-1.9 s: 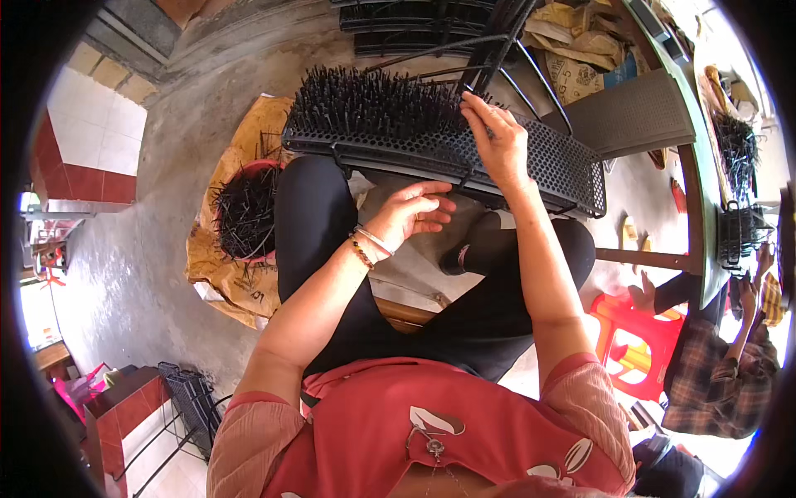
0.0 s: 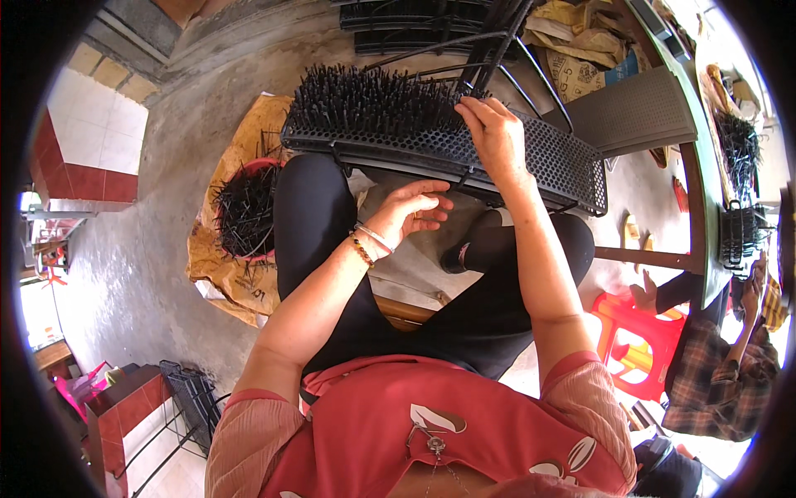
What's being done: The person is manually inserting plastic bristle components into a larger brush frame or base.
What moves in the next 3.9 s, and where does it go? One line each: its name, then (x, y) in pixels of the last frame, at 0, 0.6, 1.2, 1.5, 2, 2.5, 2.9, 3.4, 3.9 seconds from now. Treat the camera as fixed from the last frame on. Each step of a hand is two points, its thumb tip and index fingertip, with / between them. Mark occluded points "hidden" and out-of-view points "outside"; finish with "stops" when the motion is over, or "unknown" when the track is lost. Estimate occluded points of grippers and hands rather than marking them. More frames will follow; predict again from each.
right hand: (463, 110)/(466, 102) (460, 118)/(461, 103) (477, 102)/(475, 94) (481, 98)/(479, 89) (471, 95)/(468, 86) (469, 97)/(466, 89) stops

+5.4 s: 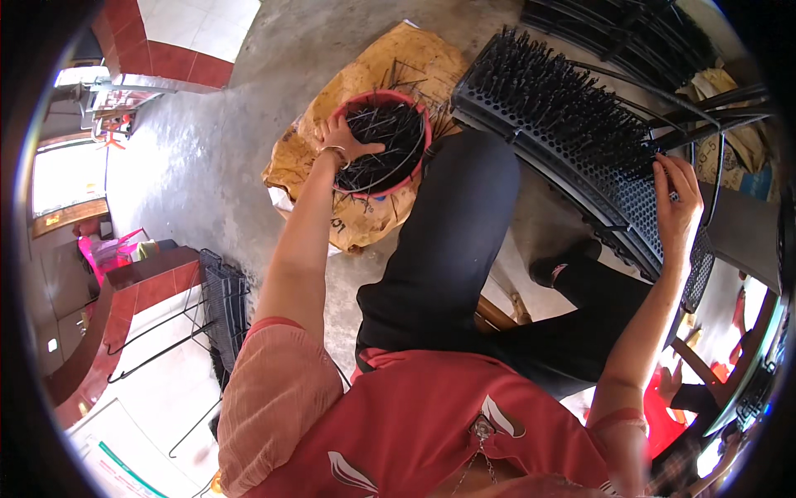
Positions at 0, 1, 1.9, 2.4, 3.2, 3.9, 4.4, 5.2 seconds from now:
left hand: (366, 149)/(328, 108) (369, 150)/(363, 121) (374, 144)/(363, 123) (358, 142)/(347, 122) (308, 133)/(317, 132) (354, 127)/(345, 130) (391, 142)/(371, 140) (339, 115)/(337, 115)

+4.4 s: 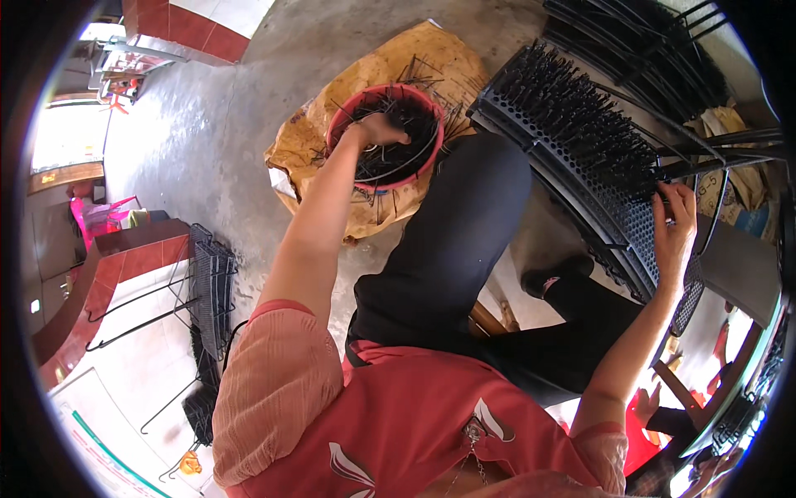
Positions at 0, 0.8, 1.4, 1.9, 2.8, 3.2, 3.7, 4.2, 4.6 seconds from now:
bundle of black plastic bristles: hidden (341, 102) (320, 103) (388, 2) (587, 154) (584, 227) (583, 225) (587, 236) (585, 228)
black plastic bristle: hidden hidden hidden hidden (701, 242) (653, 220) (646, 214) (631, 222) (654, 218)
left hand: (406, 138)/(386, 133) (358, 104)/(356, 103) (325, 90)/(328, 99) outside (586, 91)/(590, 110) (598, 238)/(605, 240) (599, 235)/(602, 236) (597, 261)/(588, 256) (594, 245)/(593, 249)
right hand: (660, 199)/(663, 185) (659, 198)/(663, 184) (659, 197)/(662, 182) (651, 198)/(653, 177) (715, 244)/(710, 227) (676, 208)/(667, 206) (657, 214)/(642, 210) (648, 215)/(637, 217) (693, 215)/(679, 209)

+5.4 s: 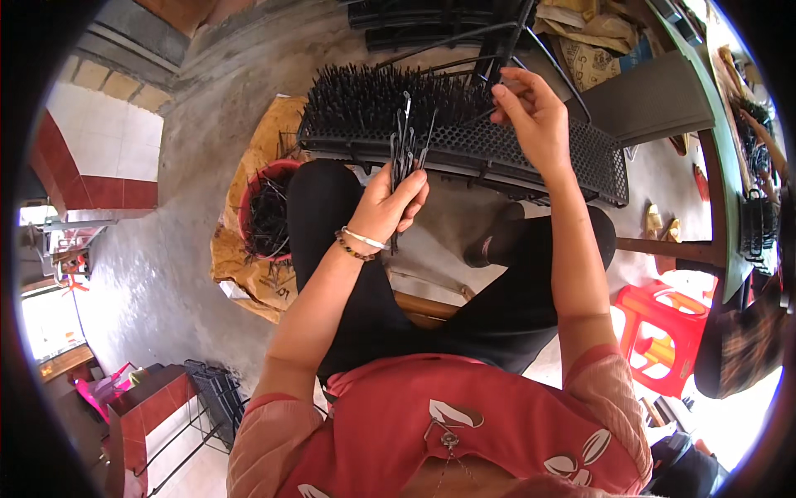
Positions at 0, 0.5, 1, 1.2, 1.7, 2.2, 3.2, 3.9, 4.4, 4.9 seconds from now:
bundle of black plastic bristles: (400, 172) (407, 177) (410, 177) (411, 178) (406, 176) (421, 176) (426, 187) (430, 185) (435, 189) (428, 198)
black plastic bristle: (483, 116) (466, 109) (459, 102) (454, 103) hidden hidden hidden hidden hidden hidden
black plastic bristle: (428, 137) (442, 151) (443, 153) (445, 151) (442, 147) (467, 147) (472, 103) (465, 106) hidden hidden
black plastic bristle: hidden hidden hidden hidden hidden hidden (442, 146) (446, 146) (452, 149) (481, 104)
left hand: (420, 174)/(419, 178) (426, 187)/(427, 190) (428, 186)/(429, 189) (429, 186)/(430, 189) (425, 182)/(425, 186) (439, 183)/(444, 186) (441, 187)/(452, 177) (441, 185)/(452, 178) (449, 193)/(461, 182) (445, 192)/(456, 187)
right hand: (497, 90)/(499, 76) (462, 100)/(463, 85) (461, 93)/(462, 84) (454, 91)/(456, 83) (451, 103)/(456, 90) (480, 103)/(470, 110) (470, 94)/(470, 85) (463, 105)/(466, 91) (456, 125)/(452, 125) (490, 79)/(489, 79)

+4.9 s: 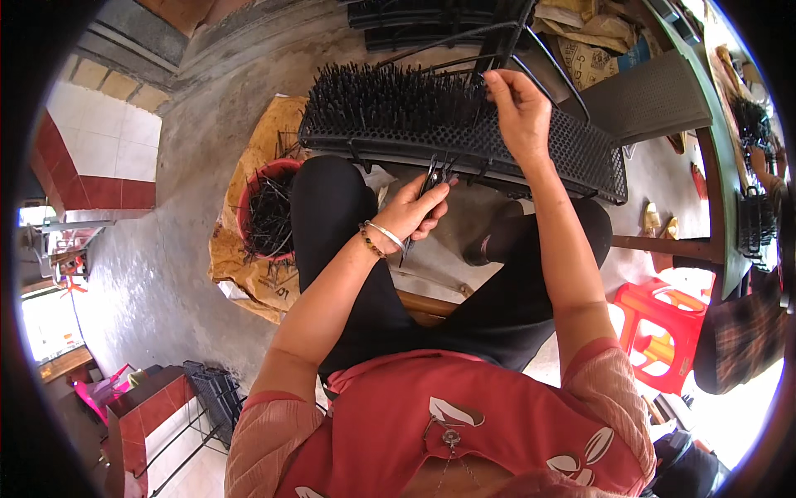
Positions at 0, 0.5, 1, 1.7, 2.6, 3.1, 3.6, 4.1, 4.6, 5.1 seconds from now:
black plastic bristle: (480, 102) (465, 104) (464, 104) hidden hidden hidden hidden hidden hidden hidden
black plastic bristle: hidden hidden hidden (439, 147) (472, 101) (459, 113) (453, 115) (453, 113) (452, 113) (460, 110)
right hand: (489, 77)/(488, 77) (465, 92)/(466, 85) (464, 96)/(461, 88) (451, 126)/(444, 130) (474, 98)/(479, 80) (461, 107)/(462, 97) (456, 104)/(462, 99) (458, 103)/(464, 97) (456, 105)/(461, 100) (461, 102)/(467, 94)

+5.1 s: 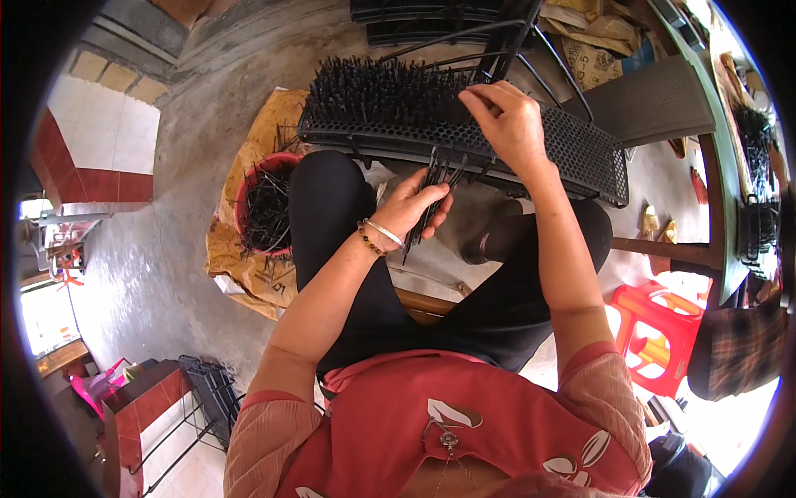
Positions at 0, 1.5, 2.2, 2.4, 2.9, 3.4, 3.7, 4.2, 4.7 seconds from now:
black plastic bristle: hidden hidden hidden hidden hidden (443, 157) (470, 112) (474, 105) (468, 111)
left hand: (446, 187)/(449, 188) (442, 185)/(449, 188) (443, 186)/(446, 190) (444, 186)/(446, 190) (442, 184)/(445, 189) (435, 172)/(442, 174) (442, 180)/(447, 180) (445, 185)/(450, 183) (446, 192)/(452, 188)
right hand: (466, 99)/(472, 92) (453, 108)/(451, 96) (443, 107)/(450, 102) (440, 109)/(447, 101) (442, 103)/(451, 96) (449, 137)/(447, 145) (484, 96)/(480, 103) (480, 97)/(482, 93) (471, 106)/(476, 102)

